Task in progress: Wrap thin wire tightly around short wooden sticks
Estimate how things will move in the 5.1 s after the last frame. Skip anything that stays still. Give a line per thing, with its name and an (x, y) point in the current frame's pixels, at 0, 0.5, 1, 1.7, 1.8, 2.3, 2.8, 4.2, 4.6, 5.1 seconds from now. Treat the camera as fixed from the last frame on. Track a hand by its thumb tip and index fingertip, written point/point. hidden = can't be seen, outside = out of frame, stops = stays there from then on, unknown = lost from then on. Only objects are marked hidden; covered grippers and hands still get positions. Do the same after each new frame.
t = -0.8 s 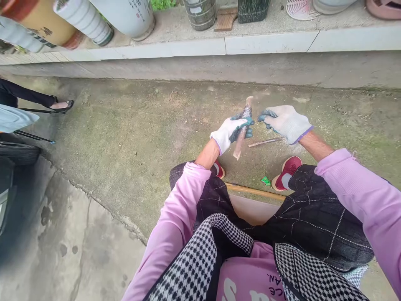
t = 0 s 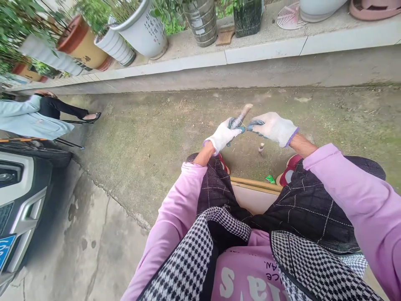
wooden stick with thick wire winding: (236, 125) (237, 130) (237, 142) (250, 138) (249, 135) (231, 126) (243, 132) (245, 135) (245, 129) (244, 127)
wooden stick with small wire coil: (261, 149) (269, 154) (262, 158) (272, 161) (263, 155) (245, 171) hidden (260, 159) (260, 160) (258, 165)
left hand: (246, 130)/(241, 126) (249, 129)/(242, 129) (246, 129)/(241, 132) (249, 124)/(244, 126) (240, 117)/(239, 120) (235, 123)/(228, 118) (232, 116)/(231, 120) (236, 120)/(235, 124) (230, 117)/(233, 121) (227, 119)/(230, 116)
right hand: (249, 128)/(250, 133) (250, 131)/(250, 135) (251, 136)/(249, 140) (250, 132)/(251, 134) (247, 132)/(250, 134) (237, 144)/(240, 145) (244, 136)/(245, 139) (240, 131)/(250, 132) (245, 127)/(249, 126) (239, 128)/(244, 134)

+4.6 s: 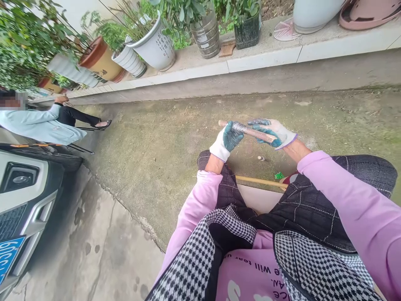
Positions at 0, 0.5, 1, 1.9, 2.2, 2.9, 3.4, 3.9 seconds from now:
wooden stick with thick wire winding: (246, 130) (246, 128) (238, 132) (243, 133) (250, 130) (240, 113) (255, 107) (240, 108)
wooden stick with small wire coil: (262, 159) (260, 164) (260, 160) (267, 154) (270, 143) (259, 128) (270, 130) (258, 139)
left hand: (233, 119)/(235, 123) (229, 122)/(233, 119) (241, 134)/(238, 128) (246, 141)/(246, 129) (246, 137)/(246, 133) (244, 97)/(245, 103) (245, 92)/(246, 100) (246, 105)/(241, 101)
right hand: (247, 127)/(250, 126) (240, 129)/(246, 134) (250, 139)/(251, 145) (257, 132)/(257, 134) (256, 124)/(260, 128) (254, 114)/(257, 115) (251, 118)/(254, 120) (251, 118)/(253, 121)

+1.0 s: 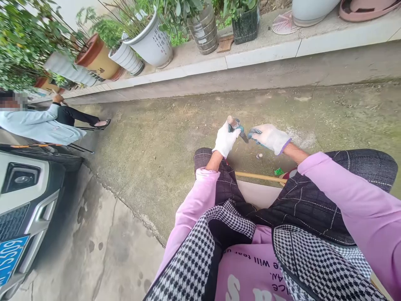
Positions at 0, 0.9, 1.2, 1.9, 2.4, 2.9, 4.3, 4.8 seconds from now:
wooden stick with thick wire winding: (237, 128) (241, 129) (249, 126) (238, 109) (253, 103) (239, 104) (250, 113) (241, 111)
wooden stick with small wire coil: (259, 156) (267, 149) (269, 138) (258, 123) (269, 126) (257, 134) (264, 97) (263, 133)
left hand: (240, 130)/(237, 124) (245, 137)/(245, 125) (245, 133)/(245, 130) (243, 93)/(243, 99) (243, 88)/(245, 96) (245, 101)/(240, 97) (255, 121)/(253, 117) (248, 114)/(247, 111)
right hand: (249, 135)/(250, 141) (256, 128)/(256, 130) (255, 120)/(258, 124) (253, 110)/(256, 111) (250, 113)/(253, 116) (250, 114)/(252, 117) (262, 105)/(265, 111) (251, 113)/(250, 117)

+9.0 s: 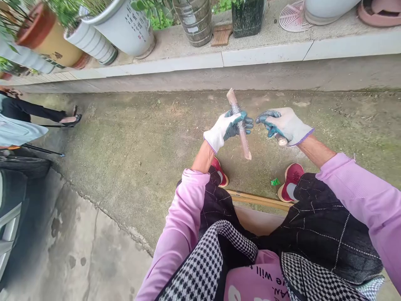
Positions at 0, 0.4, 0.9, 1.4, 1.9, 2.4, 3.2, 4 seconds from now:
wooden stick with thick wire winding: (239, 124) (250, 127) (238, 105) (234, 110) (247, 131) (260, 139) (234, 124) (240, 128)
wooden stick with small wire coil: (281, 141) (281, 141) (248, 139) (259, 134) (274, 121) (270, 124) (263, 129) (249, 135)
left hand: (251, 113)/(244, 113) (253, 111)/(250, 113) (232, 96)/(229, 91) (241, 118)/(237, 106) (259, 120)/(257, 116) (257, 145)/(259, 137) (250, 118)/(243, 115) (253, 116)/(244, 116)
right hand: (256, 120)/(257, 122) (256, 124)/(259, 125) (238, 124)/(239, 129) (237, 118)/(246, 122) (252, 115)/(264, 113) unknown

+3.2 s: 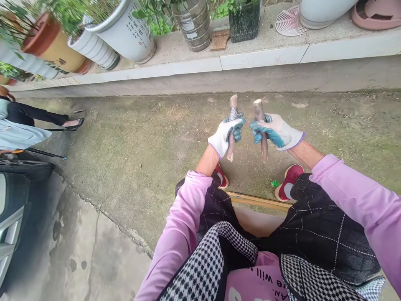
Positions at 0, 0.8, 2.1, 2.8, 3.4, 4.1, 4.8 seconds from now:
wooden stick with thick wire winding: (232, 125) (239, 129) (236, 125) (235, 115) (242, 119) (254, 109) (249, 115)
wooden stick with small wire coil: (261, 130) (248, 136) (234, 157) (241, 142) (239, 152) (240, 148) (238, 146)
left hand: (248, 119)/(242, 117) (251, 117)/(243, 118) (243, 116)/(235, 108) (223, 92)/(223, 94) (238, 102)/(241, 110) (252, 125)/(250, 124) (243, 116)/(242, 116)
right hand: (240, 126)/(254, 123) (248, 120)/(251, 114) (247, 121)/(254, 123) (249, 115)/(254, 110) (234, 129)/(246, 129) (248, 121)/(259, 123) (246, 130)/(255, 129)

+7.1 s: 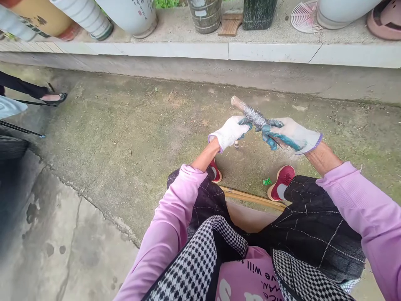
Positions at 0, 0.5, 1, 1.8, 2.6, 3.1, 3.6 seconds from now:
wooden stick with thick wire winding: (259, 121) (263, 142) (267, 111) (264, 114) (264, 132) (261, 131) (264, 132)
wooden stick with small wire coil: (237, 145) (241, 148) (245, 150) (247, 147) hidden hidden (249, 147)
left hand: (252, 128)/(250, 128) (245, 134)/(244, 137) (254, 135)/(256, 138) (254, 134)/(254, 136) (248, 132)/(250, 134) (243, 139)/(242, 139) (255, 133)/(253, 133)
right hand: (251, 129)/(259, 131) (266, 150)/(271, 149) (264, 124)/(270, 123) (255, 125)/(266, 125) (265, 147)/(267, 142) (265, 140)/(269, 139) (264, 147)/(271, 142)

